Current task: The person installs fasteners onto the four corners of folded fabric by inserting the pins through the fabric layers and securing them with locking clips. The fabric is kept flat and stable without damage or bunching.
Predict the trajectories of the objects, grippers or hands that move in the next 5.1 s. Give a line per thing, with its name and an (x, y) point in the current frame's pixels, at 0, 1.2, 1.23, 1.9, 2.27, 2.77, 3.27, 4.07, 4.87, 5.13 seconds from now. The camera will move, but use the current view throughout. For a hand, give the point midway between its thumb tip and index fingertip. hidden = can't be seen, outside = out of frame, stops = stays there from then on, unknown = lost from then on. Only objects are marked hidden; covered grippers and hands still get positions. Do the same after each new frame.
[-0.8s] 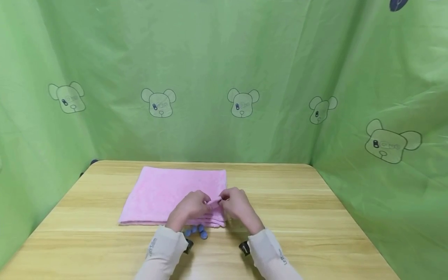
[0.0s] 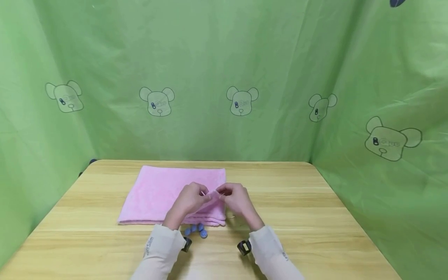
small white fastener pin: hidden hidden hidden hidden hidden (234, 204) (229, 203) (215, 202) stops
right hand: (229, 193) (243, 196) (242, 197) (243, 206) (246, 207) (247, 208) (241, 202) (227, 201) stops

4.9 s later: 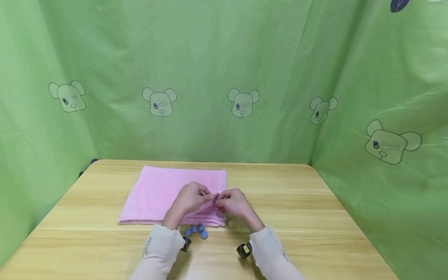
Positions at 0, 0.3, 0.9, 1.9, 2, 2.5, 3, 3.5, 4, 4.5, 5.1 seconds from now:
blue round locking clip: (188, 233) (188, 233) (188, 233) (188, 233) (188, 233) (188, 233) (188, 233) (188, 233) (188, 233) (188, 233) (191, 217)
left hand: (223, 197) (221, 195) (224, 198) (222, 199) (222, 199) (222, 198) (222, 198) (218, 198) (205, 209) (201, 229) (200, 231)

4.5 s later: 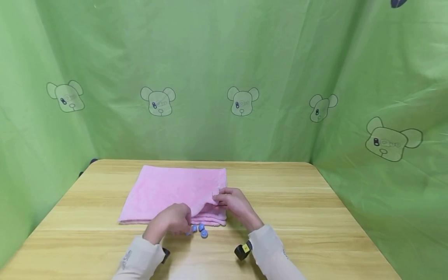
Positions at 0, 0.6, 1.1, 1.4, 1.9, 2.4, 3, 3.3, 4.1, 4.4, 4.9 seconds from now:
blue round locking clip: (188, 233) (191, 216) (193, 204) (197, 195) (206, 189) (207, 189) (207, 189) (208, 189) (208, 190) (210, 190) (212, 192)
left hand: (201, 228) (200, 230) (205, 205) (210, 196) (218, 188) (219, 188) stops

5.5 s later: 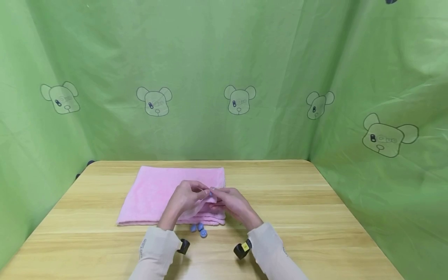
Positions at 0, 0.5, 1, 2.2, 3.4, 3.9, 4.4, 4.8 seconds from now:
left hand: (220, 191) (221, 193) (222, 199) (190, 186) (224, 204) (221, 212) (217, 207) (213, 202)
right hand: (220, 192) (221, 192) (221, 193) (224, 193) (227, 190) (224, 193) (224, 199) (227, 202)

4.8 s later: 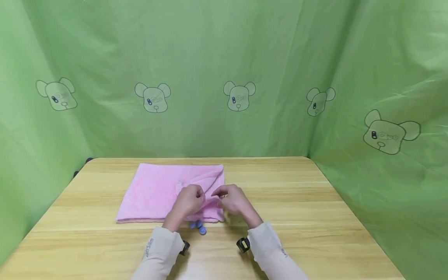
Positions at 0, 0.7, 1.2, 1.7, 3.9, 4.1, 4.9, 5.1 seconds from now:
small white fastener pin: hidden hidden hidden hidden (236, 200) (234, 196) (228, 193) (224, 193)
left hand: (213, 199) (222, 196) (221, 196) (220, 195) stops
right hand: (227, 199) (226, 192) (226, 192) (226, 192) (249, 198) (247, 194) (240, 191) (236, 191)

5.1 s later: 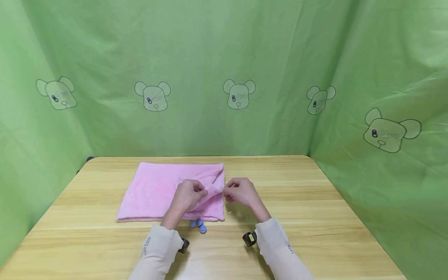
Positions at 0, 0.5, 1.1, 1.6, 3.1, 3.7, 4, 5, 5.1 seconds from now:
small white fastener pin: (224, 191) (219, 193) (217, 192) (214, 194) (211, 195) (212, 195) hidden hidden hidden
right hand: (236, 190) (230, 192) (229, 191) (225, 193) stops

